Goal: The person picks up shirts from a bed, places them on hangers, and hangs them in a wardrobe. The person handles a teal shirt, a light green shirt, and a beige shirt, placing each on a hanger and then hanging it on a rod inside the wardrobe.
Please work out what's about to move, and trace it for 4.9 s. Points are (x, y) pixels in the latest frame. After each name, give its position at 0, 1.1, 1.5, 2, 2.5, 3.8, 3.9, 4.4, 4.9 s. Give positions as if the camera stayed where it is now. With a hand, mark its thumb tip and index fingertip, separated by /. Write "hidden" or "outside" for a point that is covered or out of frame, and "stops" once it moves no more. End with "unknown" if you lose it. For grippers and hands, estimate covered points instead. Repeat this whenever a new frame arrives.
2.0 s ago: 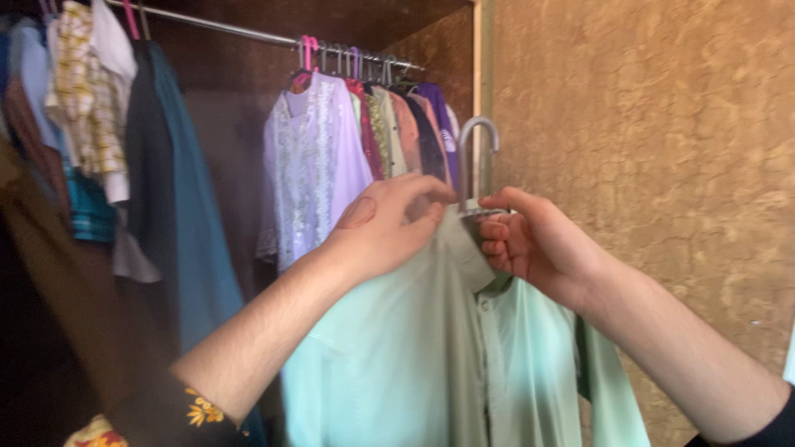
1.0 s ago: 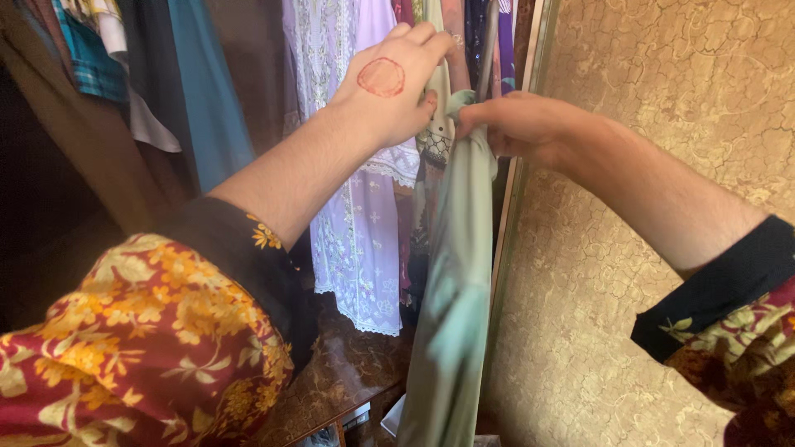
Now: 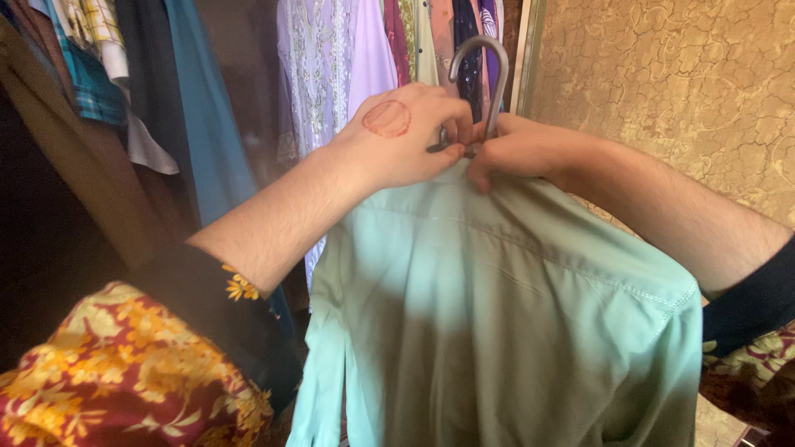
light green shirt: (497, 329) (512, 298) (498, 297) (523, 323) (534, 303) (496, 300) (505, 302) (511, 315) (517, 296)
grey plastic hanger: (494, 118) (498, 105) (483, 93) (516, 127) (489, 124) (515, 50) (516, 50) (466, 85) (432, 67)
left hand: (459, 153)/(455, 139) (468, 126)/(463, 121) (452, 115)/(446, 115) (473, 155)/(479, 143) (459, 148)/(456, 139) (511, 104)/(534, 80) (517, 102)/(550, 81) (487, 113)/(475, 93) (475, 89)/(469, 95)
right hand: (479, 185)/(457, 171) (567, 135)/(559, 134) (589, 155)/(578, 164) (534, 184)/(523, 148) (522, 168)/(514, 132) (547, 117)/(527, 77) (550, 106)/(529, 63) (529, 145)/(519, 156) (548, 126)/(556, 127)

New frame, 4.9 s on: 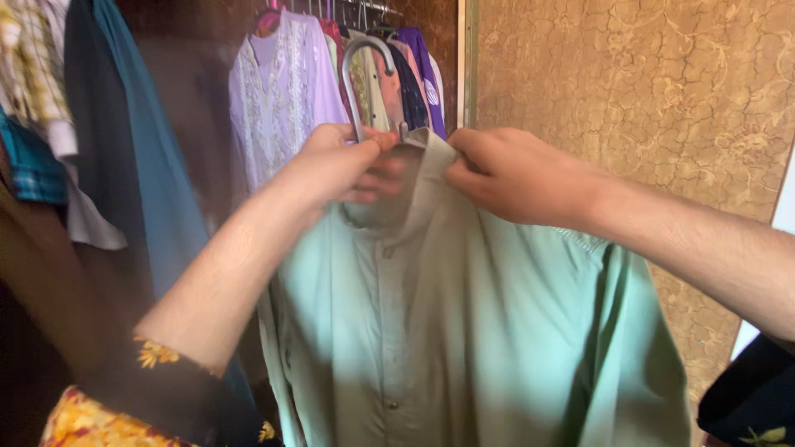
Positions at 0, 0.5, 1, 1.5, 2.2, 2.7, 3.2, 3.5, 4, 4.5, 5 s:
light green shirt: (453, 317) (446, 312) (413, 316) (411, 331) (430, 305) (417, 313) (406, 313) (385, 297) (370, 250) (357, 172) (286, 174)
grey plastic hanger: (359, 124) (363, 126) (360, 104) (391, 108) (380, 114) (379, 119) (376, 111) (348, 129) (325, 110) outside outside
left hand: (396, 141)/(395, 144) (374, 140)/(357, 142) (363, 112)/(351, 119) (397, 145)/(389, 133) (387, 135)/(364, 136) (392, 141)/(367, 144) (389, 130)/(375, 129) (368, 147)/(374, 148) (253, 220)/(250, 203) (193, 75)/(187, 64) (177, 42)/(181, 21)
right hand: (457, 169)/(466, 168) (439, 153)/(462, 140) (427, 144)/(452, 138) (391, 152)/(390, 140) (389, 132)/(386, 141) (409, 185)/(414, 173) (388, 168)/(401, 141) (369, 182)/(381, 154) (334, 138)/(331, 96) (282, 14)/outside outside

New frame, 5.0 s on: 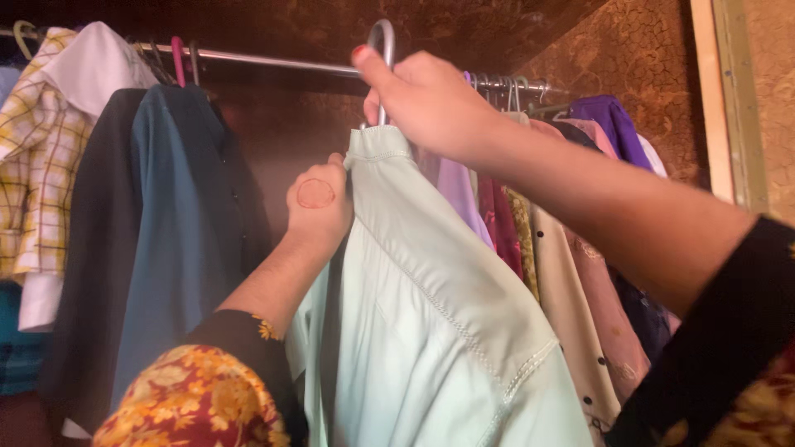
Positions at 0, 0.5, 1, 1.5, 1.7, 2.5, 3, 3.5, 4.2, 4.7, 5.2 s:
light green shirt: (422, 323) (432, 312) (423, 310) (413, 326) (440, 333) hidden hidden hidden (370, 318) (201, 349) (186, 336)
grey plastic hanger: (383, 106) (366, 109) (350, 117) hidden hidden hidden hidden hidden (288, 163) (282, 177) (294, 168)
left hand: (334, 184)/(340, 165) (312, 183)/(320, 163) (301, 198)/(304, 179) (307, 185)/(300, 119) (315, 202)/(292, 135) (340, 186)/(330, 155) (342, 168)/(336, 153) (315, 165)/(302, 109) (298, 167)/(248, 128) (207, 216)/(169, 158) (336, 280)/(324, 211)
right hand: (364, 72)/(377, 121) (364, 35)/(377, 56) (338, 62)/(358, 79) (319, 70)/(337, 77) (328, 81)/(351, 89) unknown

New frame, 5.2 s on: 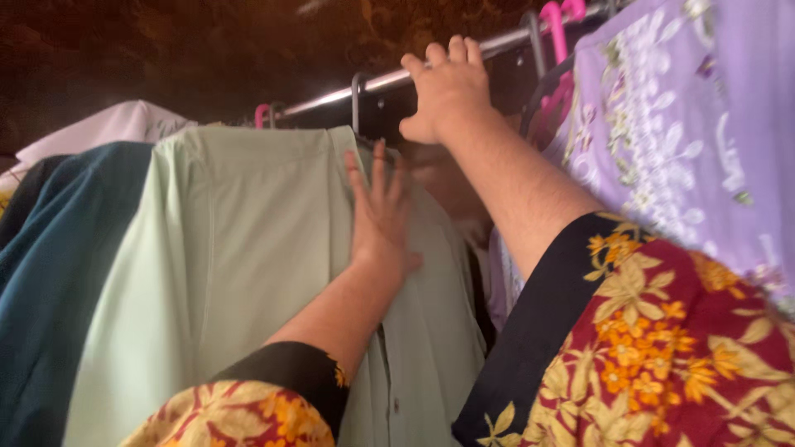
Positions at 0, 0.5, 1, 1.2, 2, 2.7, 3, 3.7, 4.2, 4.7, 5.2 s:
light green shirt: (267, 298) (223, 289) (231, 302) (243, 298) (258, 267) (259, 256) (244, 284) (297, 294) (315, 273) (296, 289) (302, 295)
grey plastic hanger: (355, 118) (316, 105) (329, 70) stops
left hand: (413, 261)/(404, 179) (342, 257)/(343, 180) (365, 291)/(363, 228) (369, 290)/(361, 224) (371, 246)/(351, 178) (368, 242)/(352, 177) (358, 269)/(341, 200) (247, 107)/(194, 61) (250, 92)/(223, 73) (218, 87)/(207, 88) (229, 103)/(210, 105)
right hand: (412, 127)/(410, 57) (478, 101)/(480, 19) (471, 109)/(473, 29) (473, 100)/(478, 21) (470, 58)/outside (472, 67)/(489, 11) (459, 103)/(476, 12) (396, 169)/(420, 130) (395, 139)/(417, 125) (399, 141)/(412, 136) (388, 156)/(414, 142)

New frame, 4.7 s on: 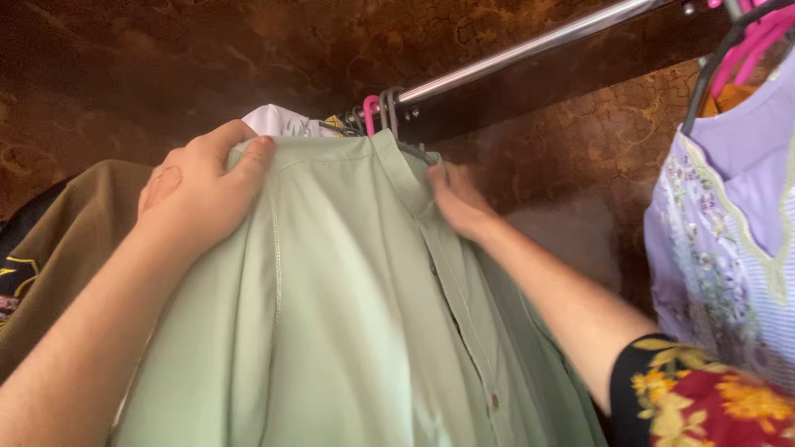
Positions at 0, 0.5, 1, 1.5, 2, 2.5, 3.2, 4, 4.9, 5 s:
light green shirt: (342, 323) (348, 328) (361, 340) (366, 387) (351, 446) outside outside outside outside outside
left hand: (262, 147)/(253, 146) (272, 160)/(257, 161) (320, 266)/(232, 178) (310, 352)/(265, 272) (230, 413)/(204, 411) outside outside outside outside outside
right hand: (431, 168)/(445, 160) (422, 184)/(447, 167) (389, 254)/(428, 220) (406, 324)/(443, 293) (395, 421)/(413, 365) (398, 414)/(433, 346) outside outside outside outside

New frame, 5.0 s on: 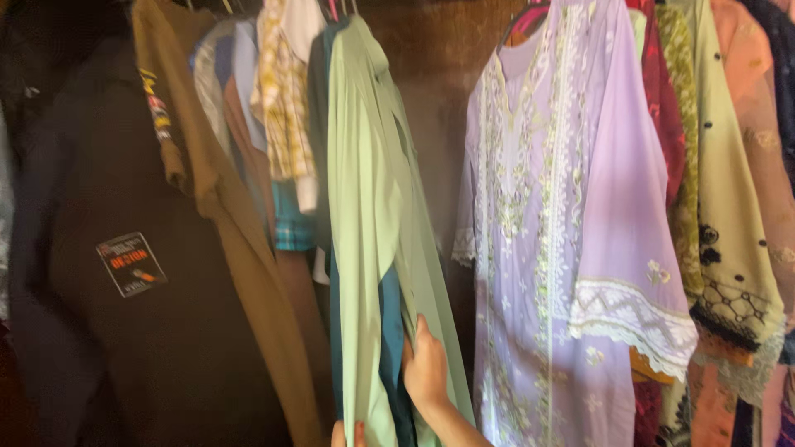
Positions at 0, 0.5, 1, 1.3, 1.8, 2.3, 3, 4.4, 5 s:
light green shirt: (388, 242) (385, 252) (406, 259) (402, 265) (391, 265) (382, 283) (393, 271) (419, 255) (421, 288)
left hand: (360, 416)/(353, 410) (350, 410)/(339, 410) (399, 400)/(367, 383) (475, 283)/(482, 241) (372, 383)/(377, 306) (331, 394)/(348, 332) (340, 369)/(345, 315) (370, 409)/(361, 407) outside
right hand: (405, 336)/(417, 314) (396, 342)/(408, 320) (400, 356)/(396, 343) (363, 411)/(362, 408) (425, 366)/(410, 362) (421, 315)/(442, 298) (392, 353)/(405, 339) (416, 402)/(396, 408) outside

